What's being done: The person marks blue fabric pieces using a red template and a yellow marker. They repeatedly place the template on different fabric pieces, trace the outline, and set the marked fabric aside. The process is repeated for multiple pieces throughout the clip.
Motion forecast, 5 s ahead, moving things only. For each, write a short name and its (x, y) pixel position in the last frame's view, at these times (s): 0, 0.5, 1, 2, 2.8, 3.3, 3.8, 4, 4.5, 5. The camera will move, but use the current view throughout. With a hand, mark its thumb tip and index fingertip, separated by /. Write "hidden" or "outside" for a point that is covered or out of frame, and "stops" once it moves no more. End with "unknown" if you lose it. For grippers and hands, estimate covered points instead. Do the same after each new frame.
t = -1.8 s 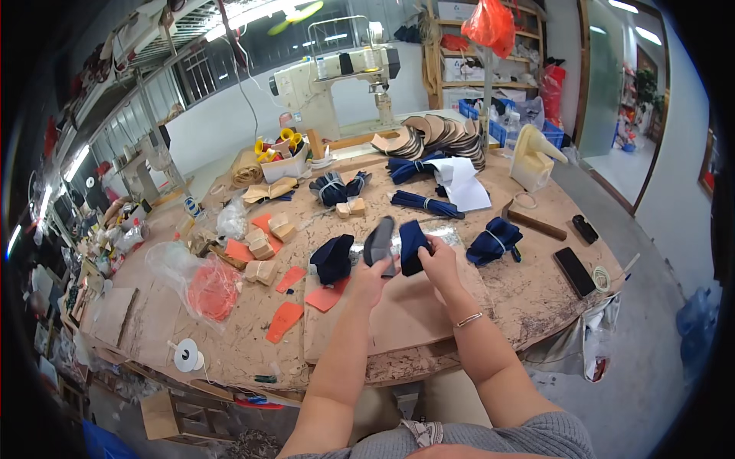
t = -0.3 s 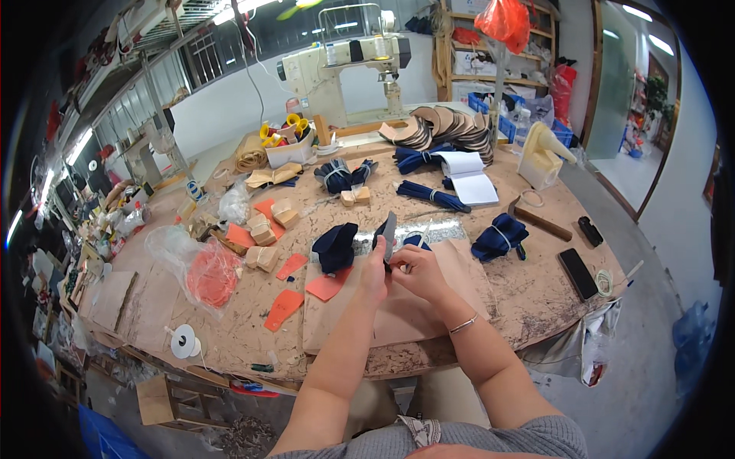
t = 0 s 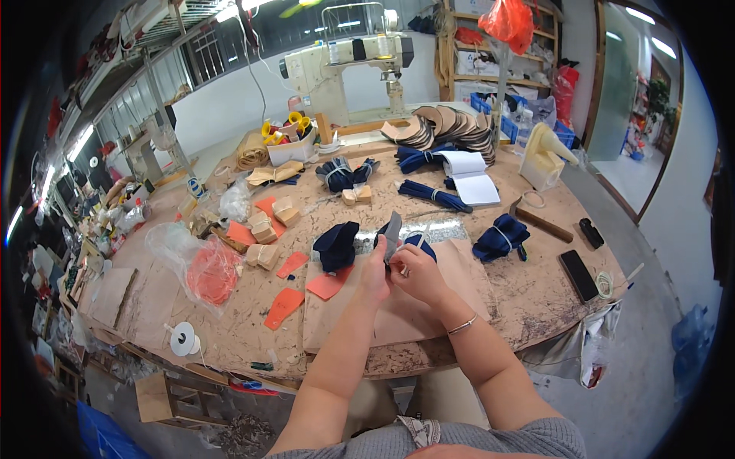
red template: (284, 308) (284, 308) (284, 308) (284, 308) (289, 305) (371, 316) (483, 314) stops
yellow and white marker: hidden hidden hidden hidden (489, 317) (499, 320) (516, 309) stops
stack of blue fabric pieces: (420, 246) (420, 246) (420, 246) (420, 246) (420, 246) (420, 246) (420, 246) (420, 246) (408, 280) (398, 280)
left hand: (378, 236)/(397, 239) (399, 243)/(409, 244) (401, 240)/(386, 224) (293, 304)/(287, 292) (292, 302)/(283, 287) (362, 319)/(355, 302) (409, 302)/(402, 262) (406, 294)/(404, 256) (396, 289)/(395, 266) (380, 251)/(378, 251)
right hand: (394, 268)/(395, 263) (405, 257)/(408, 255) (562, 296)/(563, 298) (525, 340)/(523, 316) (472, 339)/(469, 332) (473, 343)/(477, 332) (485, 323)/(490, 316) stops

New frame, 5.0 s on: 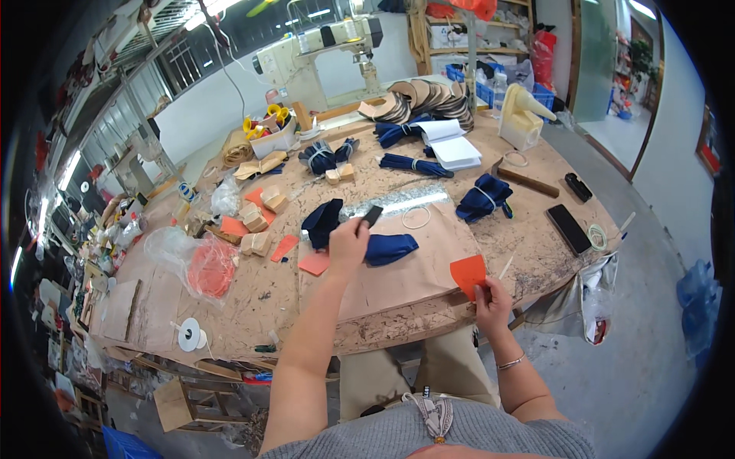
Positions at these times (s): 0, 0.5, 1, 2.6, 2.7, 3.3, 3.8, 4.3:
red template: (469, 275) (475, 269) (384, 293) (401, 291) (400, 292) (399, 291) (402, 290) (395, 294)
yellow and white marker: (505, 269) (507, 263) (419, 251) (424, 270) (423, 270) (420, 269) (432, 270) (450, 258)
blue fabric piece with grey backing: (370, 218) (397, 276) (378, 276) hidden hidden hidden hidden hidden
left hand: (365, 222)/(364, 223) (387, 280)/(385, 268) (386, 305)/(386, 295) (404, 309)/(402, 293) (404, 309)/(402, 293) (405, 308)/(404, 292) (405, 308)/(403, 292) (392, 304)/(395, 292)
right hand: (476, 288)/(479, 279) (489, 277)/(489, 271) (400, 286)/(399, 280) (417, 263)/(422, 259) (416, 264)/(422, 259) (411, 269)/(415, 265) (422, 268)/(427, 265) (442, 244)/(441, 242)

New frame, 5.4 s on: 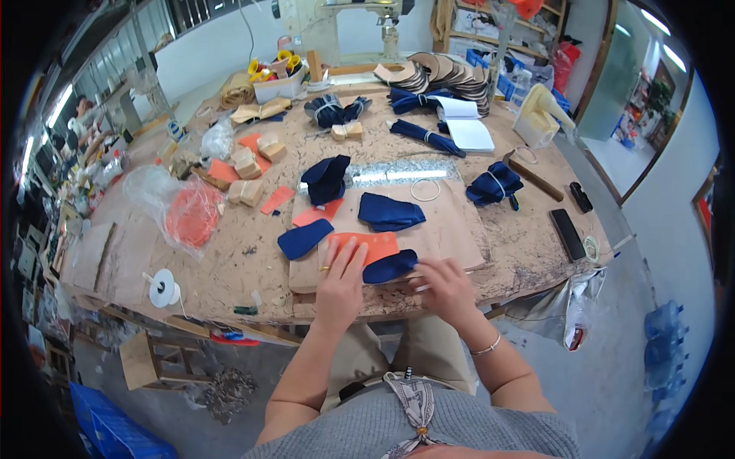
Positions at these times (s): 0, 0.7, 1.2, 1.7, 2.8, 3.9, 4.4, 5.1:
red template: (366, 247) (386, 262) (388, 262) (389, 262) (365, 242) (351, 250) (385, 257) (392, 260)
yellow and white marker: (423, 288) (469, 266) (427, 242) (420, 241) (388, 205) (402, 283) (409, 276) (450, 242)
blue fabric piece: (389, 266) hidden hidden hidden (303, 237) stops
blue fabric piece: hidden hidden hidden hidden hidden (379, 264) (404, 268) hidden
left hand: (358, 269)/(361, 246) (390, 285)/(392, 270) (391, 283)/(393, 270) (393, 282)/(396, 269) (345, 261)/(352, 246) (341, 267)/(348, 253) (380, 278)/(387, 263) (383, 278)/(386, 266)
right hand: (426, 284)/(421, 267) (461, 259)/(462, 249) (423, 243)/(428, 238) (411, 243)/(417, 238) (393, 218)/(392, 205) (404, 284)/(406, 268) (416, 280)/(419, 266) (448, 228)/(443, 232)

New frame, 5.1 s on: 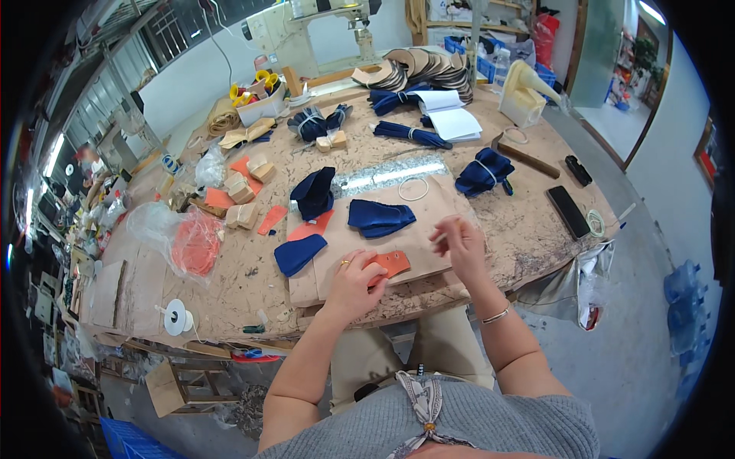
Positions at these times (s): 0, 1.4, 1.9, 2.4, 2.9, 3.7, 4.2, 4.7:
red template: (389, 264) (385, 264) (313, 242) (304, 253) (284, 254) (385, 261) stops
yellow and white marker: (443, 239) (397, 242) (383, 214) (403, 201) (409, 281) (440, 269) (408, 237) (407, 230)
blue fabric piece: hidden hidden (307, 233) (307, 253) stops
blue fabric piece: hidden hidden hidden (372, 204) (378, 263) hidden hidden hidden
left hand: (382, 283)/(384, 271) (385, 284)/(385, 270) (310, 255)/(310, 243) (309, 261)/(303, 251) (297, 267)/(279, 244) (385, 283)/(385, 272) stops
right hand: (439, 226)/(435, 230) (390, 250)/(391, 247) (389, 222)/(389, 213) (394, 208)/(399, 208) (411, 272)/(415, 265) (433, 252)/(433, 253) (402, 243)/(407, 237) (401, 247)/(405, 240)

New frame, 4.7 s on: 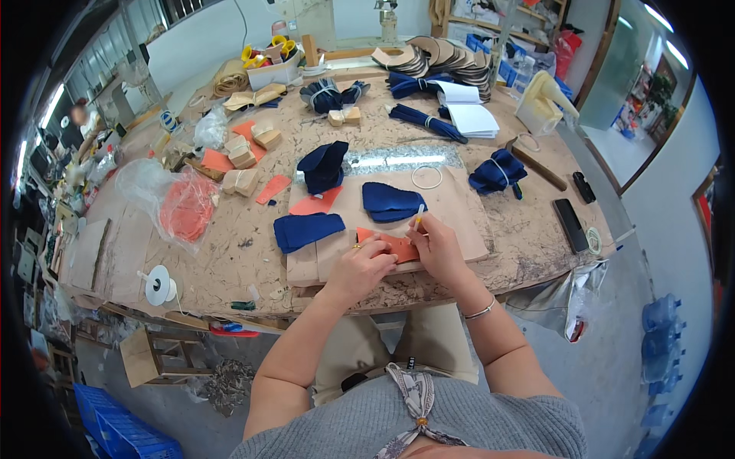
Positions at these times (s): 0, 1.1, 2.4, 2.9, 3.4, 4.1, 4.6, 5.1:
red template: (390, 247) (392, 249) (384, 251) (388, 250) (387, 250) (383, 249) (389, 252) (367, 244)
yellow and white marker: (418, 218) (383, 199) (418, 273) (443, 233) (415, 231) (408, 224) (429, 204) (382, 213)
blue fabric piece: hidden (371, 233) (306, 224) stops
blue fabric piece: hidden hidden (421, 248) hidden hidden hidden (399, 252) (399, 252)
left hand: (391, 268)/(393, 259) (381, 266)/(388, 255) (375, 275)/(387, 262) (377, 274)/(390, 261) (379, 272)/(391, 262) (381, 271)/(391, 262) (377, 274)/(387, 265) (364, 262)/(365, 246)
right hand: (409, 234)/(415, 228) (391, 207)/(391, 200) (427, 266)/(426, 257) (428, 224)/(423, 228) (406, 237)/(413, 230) (400, 238)/(402, 234) (414, 210)/(414, 207) (394, 213)/(391, 205)

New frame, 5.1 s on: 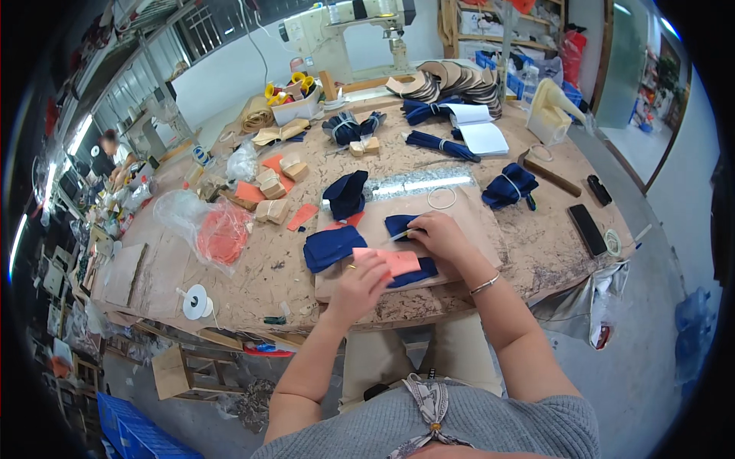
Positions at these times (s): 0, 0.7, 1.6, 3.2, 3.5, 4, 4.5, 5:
red template: (388, 262) (409, 269) (377, 254) (412, 268) (410, 266) (359, 235) (397, 259) (414, 262)
yellow and white marker: (403, 234) (476, 252) (447, 303) (434, 249) (431, 248) (425, 243) (451, 292) (458, 287)
blue fabric piece: (415, 273) (416, 258) (337, 243) (337, 243) (337, 243) hidden hidden hidden
blue fabric piece: hidden (439, 229) (409, 271) hidden hidden (325, 241) (337, 241) (337, 241)
blue fabric piece: hidden hidden (416, 229) (416, 229) (416, 229) (410, 231) (422, 267) (413, 250)
left hand: (386, 278)/(386, 263) (395, 292)/(409, 276) (370, 279)/(379, 261) (406, 291)/(419, 278) (408, 290)/(420, 278) (351, 256)/(361, 241) (390, 281)/(401, 264) (408, 282)/(418, 268)
right hand: (414, 233)/(411, 226) (468, 242)/(468, 234) (430, 273)/(432, 265) (431, 253)/(431, 248) (425, 256)/(426, 251) (427, 235)/(425, 226) (436, 274)/(436, 267) (447, 269)/(448, 263)

